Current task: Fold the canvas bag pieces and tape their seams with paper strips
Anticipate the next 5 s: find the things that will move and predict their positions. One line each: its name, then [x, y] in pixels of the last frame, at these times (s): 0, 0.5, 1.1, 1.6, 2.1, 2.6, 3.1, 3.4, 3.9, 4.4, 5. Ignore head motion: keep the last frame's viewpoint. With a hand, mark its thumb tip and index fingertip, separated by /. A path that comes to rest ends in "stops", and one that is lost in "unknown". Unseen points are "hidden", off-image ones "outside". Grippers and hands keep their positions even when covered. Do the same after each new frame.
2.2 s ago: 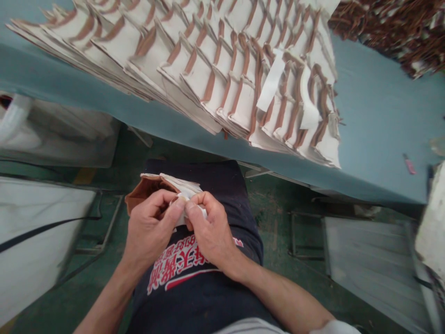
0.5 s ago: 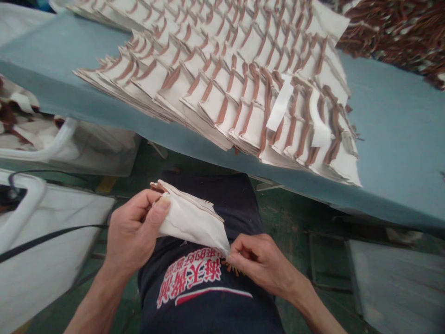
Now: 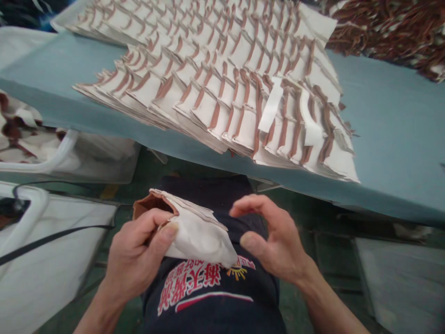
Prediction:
white canvas bag piece with brown trim: [188, 229] [193, 242] [185, 228] [203, 231] [201, 250] [201, 257] [200, 256] [201, 265] [206, 266] [196, 258] [222, 240]
left hand: [174, 221]/[176, 234] [178, 223]/[175, 245] [188, 215]/[185, 226] [179, 202]/[184, 215] [187, 208]/[195, 217] [172, 226]/[193, 225] [168, 226]/[189, 221] [182, 236]/[172, 247] [196, 235]/[168, 257] unknown
right hand: [234, 227]/[232, 210] [157, 259]/[190, 226] [172, 244]/[192, 228] [193, 195]/[216, 206] [195, 217]/[209, 219] [189, 228]/[192, 229] [205, 226]/[198, 234] [201, 232]/[194, 241] [193, 240]/[198, 240] [216, 224]/[224, 219] [212, 220]/[229, 213]

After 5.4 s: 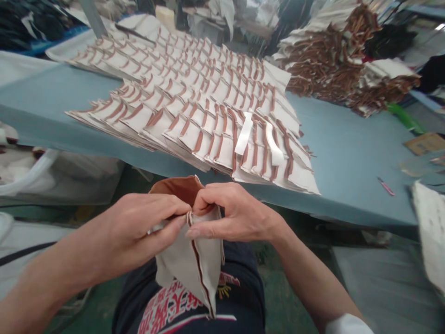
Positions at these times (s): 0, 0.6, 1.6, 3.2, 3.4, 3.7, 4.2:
white canvas bag piece with brown trim: [191, 252] [186, 266] [187, 262] [190, 262] [187, 258] [207, 264] [200, 269]
left hand: [180, 217]/[186, 232] [179, 234]/[167, 252] [159, 228]/[180, 229] unknown
right hand: [175, 241]/[203, 223] [165, 247]/[190, 236] [187, 227]/[189, 230] [196, 255]/[210, 233] [205, 235]/[214, 232] [191, 237]/[197, 236] [183, 237]/[195, 234]

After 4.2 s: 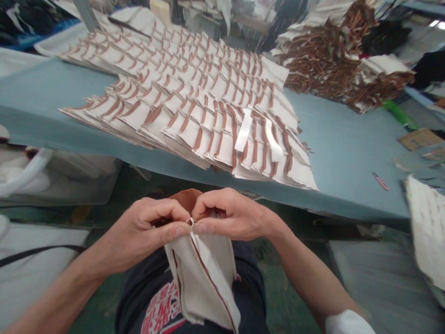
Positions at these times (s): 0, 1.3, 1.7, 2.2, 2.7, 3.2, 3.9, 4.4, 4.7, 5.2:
white canvas bag piece with brown trim: [203, 264] [200, 276] [202, 273] [203, 274] [199, 269] [201, 263] [209, 262] stops
left hand: [192, 222]/[183, 237] [174, 226]/[167, 247] [173, 223]/[167, 244] [168, 239]/[181, 232] [179, 225]/[172, 240] [176, 235]/[160, 257] [188, 220]/[196, 227] [184, 210]/[183, 235] [188, 211]/[184, 236] [190, 211]/[182, 236]
right hand: [186, 234]/[197, 231] [183, 236]/[191, 236] [189, 228]/[189, 234] [186, 234]/[189, 235] [191, 227]/[188, 233] [194, 238]/[207, 219] [182, 245]/[211, 227] [182, 246]/[208, 223] [188, 230]/[207, 226] [190, 221]/[206, 224]

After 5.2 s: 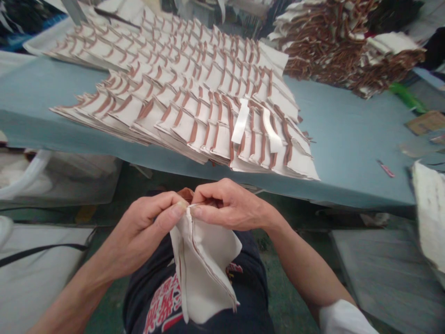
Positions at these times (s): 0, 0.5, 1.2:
left hand: [185, 206]/[179, 230] [189, 217]/[186, 229] [181, 219]/[183, 231]

